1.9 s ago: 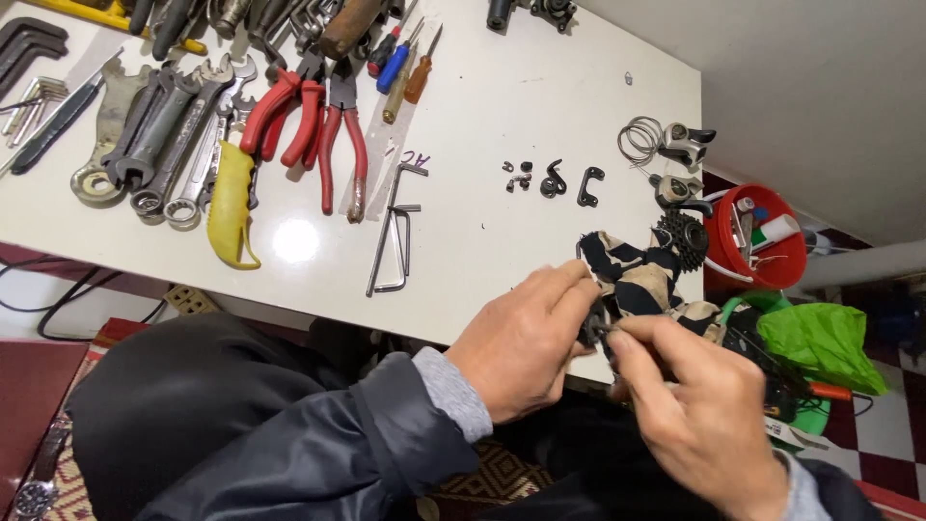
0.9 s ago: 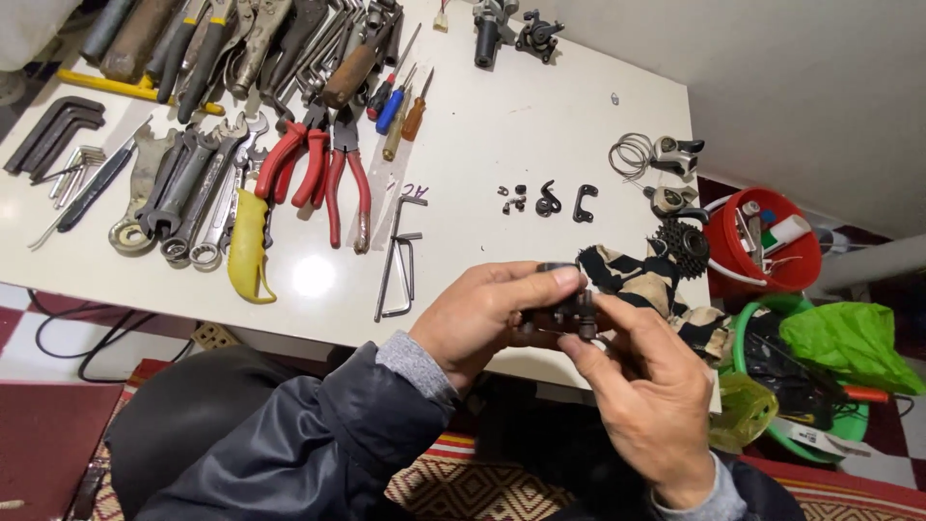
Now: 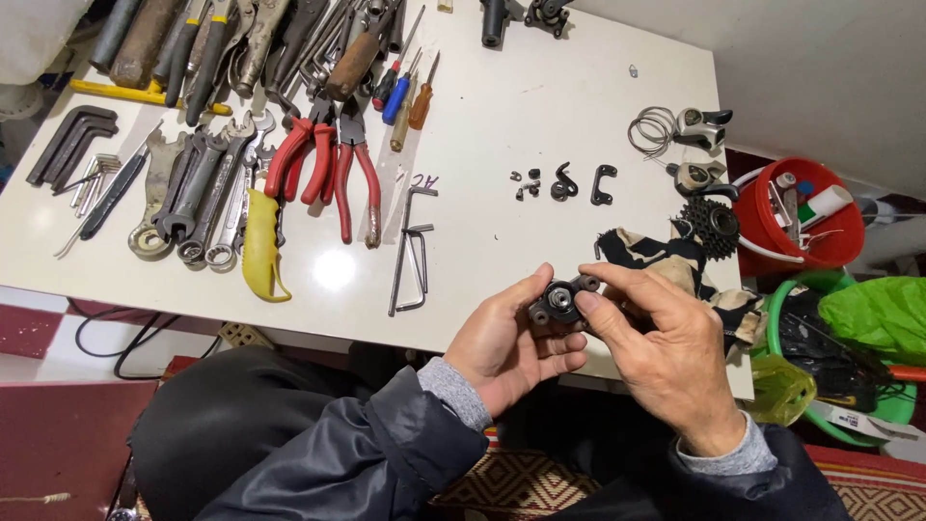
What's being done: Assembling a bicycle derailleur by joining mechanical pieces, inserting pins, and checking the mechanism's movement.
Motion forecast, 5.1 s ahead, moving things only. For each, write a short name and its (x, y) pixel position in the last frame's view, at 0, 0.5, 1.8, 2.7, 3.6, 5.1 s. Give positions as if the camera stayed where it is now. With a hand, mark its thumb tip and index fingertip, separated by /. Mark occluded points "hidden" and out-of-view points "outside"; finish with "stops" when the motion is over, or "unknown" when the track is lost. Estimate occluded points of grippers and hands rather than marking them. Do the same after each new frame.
black round mechanism housing: (560, 300) (556, 302) (555, 298) (546, 304) (519, 309) (503, 290)
small hex key: hidden hidden hidden (597, 285) (570, 270) (573, 276)
left hand: (541, 267)/(570, 299) (537, 267)/(562, 298) (532, 267)/(563, 293) (525, 268)/(565, 305) (496, 278)/(525, 305) (480, 268)/(506, 298)
right hand: (589, 306)/(585, 273) (574, 312)/(578, 275) (591, 330)/(591, 303) (606, 287)/(605, 282) (571, 274)/(576, 260) (532, 291)/(512, 258)

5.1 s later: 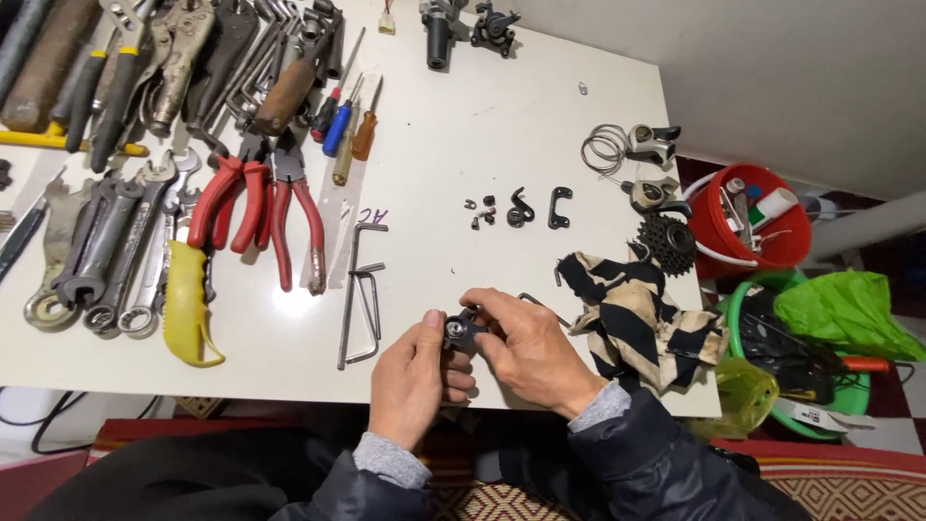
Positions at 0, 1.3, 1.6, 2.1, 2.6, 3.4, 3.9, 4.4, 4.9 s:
small coil spring: hidden hidden hidden (518, 226) (504, 246) (506, 222) (505, 228) (492, 259) (476, 279)
black ring washer: (517, 216) (517, 216) (516, 220) (521, 223) (519, 244) hidden hidden hidden hidden
left hand: (432, 314)/(462, 341) (429, 294)/(421, 261) (420, 291)/(411, 260) (425, 288)/(420, 263) (430, 287)/(426, 266) (437, 278)/(431, 261) (435, 284)/(430, 264) (448, 280)/(450, 251) (459, 292)/(471, 280)
right hand: (488, 336)/(464, 301) (528, 241)/(529, 211) (512, 233)/(516, 208) (521, 239)/(519, 217) (518, 261)/(516, 237) (513, 239)/(519, 215) (509, 238)/(509, 221) (499, 284)/(489, 251) (486, 308)/(478, 276)

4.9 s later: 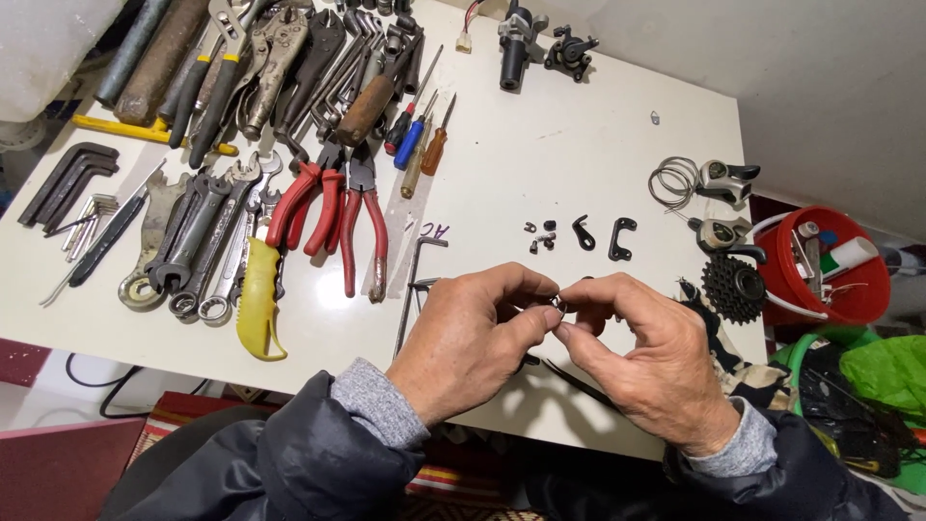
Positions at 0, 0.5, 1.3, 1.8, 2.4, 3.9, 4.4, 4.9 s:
small coil spring: (558, 304) (594, 326) (669, 386) hidden hidden hidden hidden hidden
black and beige striped rag: (728, 355) (728, 355) (704, 381) (718, 386) (727, 385) (764, 392) (771, 401) (779, 401)
left hand: (542, 316)/(551, 304) (580, 332)/(588, 330) (664, 394)/(657, 385) (682, 391)/(668, 386) (707, 408)/(702, 385) (727, 404)/(741, 400) (721, 408)/(735, 404) (714, 408)/(721, 407)
right hand: (564, 334)/(561, 302) (656, 377)/(653, 326) (741, 403)/(735, 392) (711, 422)/(705, 404) (759, 379)/(759, 373) (728, 420)/(742, 403) (734, 419)/(737, 382) (723, 414)/(729, 403)

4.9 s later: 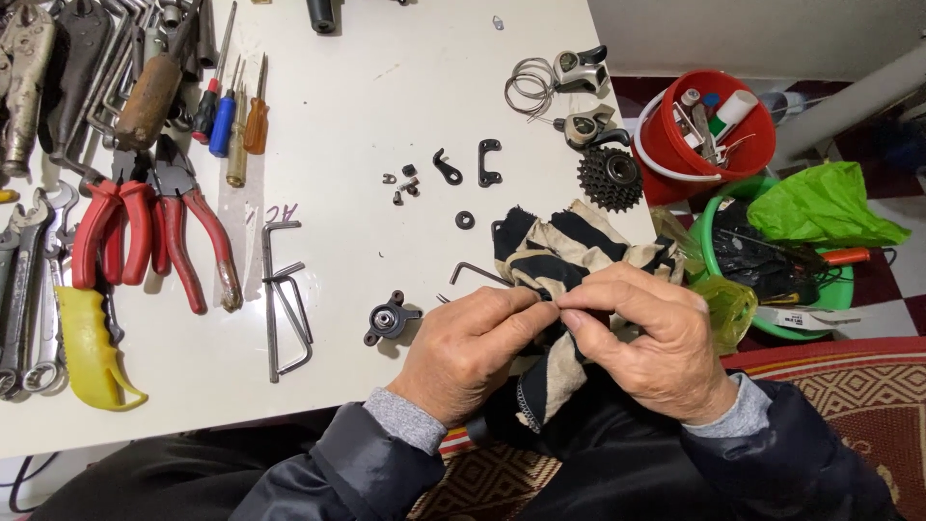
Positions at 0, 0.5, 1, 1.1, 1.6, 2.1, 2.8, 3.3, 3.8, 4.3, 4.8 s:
left hand: (537, 312)/(551, 307) (540, 318)/(550, 307) (541, 325)/(543, 320) (538, 324)/(542, 322) (538, 319)/(545, 323) (532, 326)/(546, 330) (541, 332)/(546, 317) (543, 332)/(545, 316) (541, 329)/(543, 313) (541, 327)/(545, 311) (546, 338)/(550, 316)
right hand: (560, 313)/(561, 300) (556, 311)/(552, 309) (551, 320)/(544, 320) (551, 319)/(543, 320) (551, 311)/(553, 319) (562, 314)/(550, 312) (573, 316)/(561, 308) (579, 311)/(566, 306) (585, 306)/(570, 303) (579, 320)/(569, 306) (574, 325)/(561, 313)

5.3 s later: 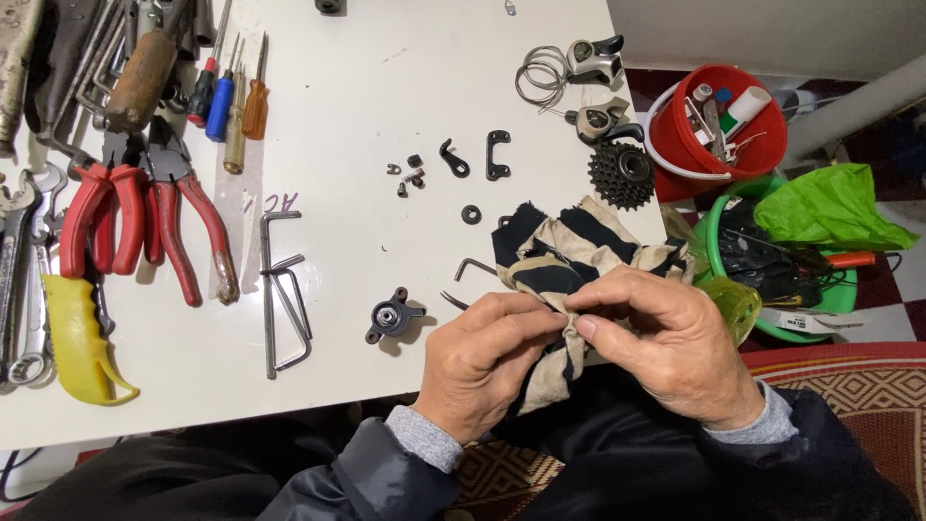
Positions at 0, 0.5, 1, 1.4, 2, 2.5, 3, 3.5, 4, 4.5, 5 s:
small coil spring: hidden hidden hidden (548, 368) (539, 368) (538, 372) (542, 374) (540, 375) (537, 377) (525, 378) (535, 377)
left hand: (544, 342)/(560, 322) (561, 350)/(560, 330) (545, 356)/(543, 341) (527, 367)/(524, 351) (520, 355)/(531, 347) (523, 354)/(536, 353) (526, 354)/(540, 356) (527, 355)/(537, 357) (524, 358)/(538, 356) (514, 352)/(526, 355) (523, 357)/(534, 358)
right hand: (586, 330)/(572, 311) (584, 337)/(568, 319) (584, 336)/(574, 323) (580, 345)/(579, 329) (560, 346)/(555, 326) (556, 346)/(551, 333) (553, 348)/(554, 340) (550, 346)/(553, 342) (564, 347)/(561, 335) (554, 353)/(550, 337) (553, 352)/(550, 344)

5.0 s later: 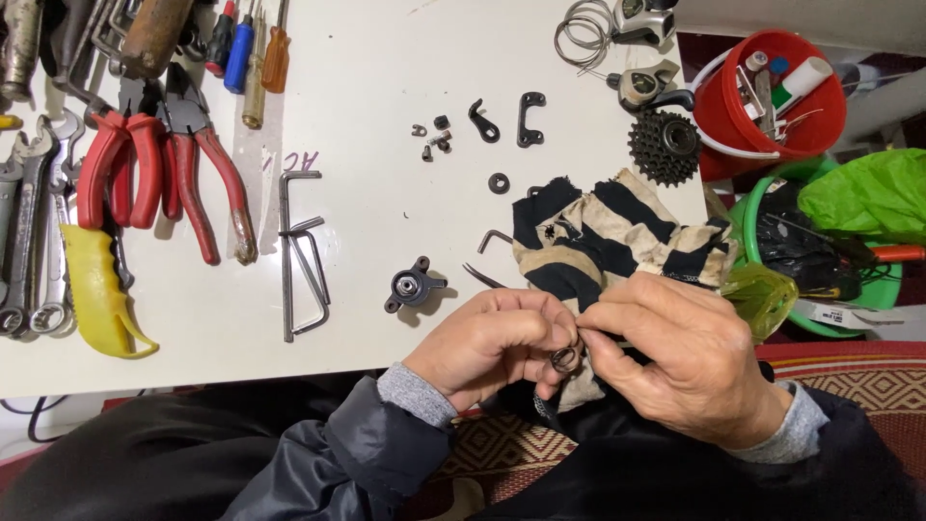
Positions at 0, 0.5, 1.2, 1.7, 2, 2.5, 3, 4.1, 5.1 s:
small coil spring: (564, 357) (567, 361) (560, 363) (572, 326) (563, 313) (538, 309) hidden (463, 306) (387, 284)
black and beige striped rag: (602, 262) (599, 261) (597, 262) (592, 268) (582, 247) stops
left hand: (552, 336)/(565, 338) (549, 336)/(567, 340) (546, 341)/(564, 338) (549, 315)/(562, 298) (543, 318)/(548, 292) (523, 337)/(524, 307) (499, 334)/(495, 323) (449, 320)/(451, 295) (413, 310)/(380, 274)
right hand: (589, 333)/(587, 326) (587, 334)/(586, 326) (596, 325)/(595, 318) (630, 285)/(629, 247) (576, 340)/(567, 300) (559, 340)/(544, 292) (523, 345)/(502, 292) (479, 323)/(474, 305) (414, 292)/(398, 285)

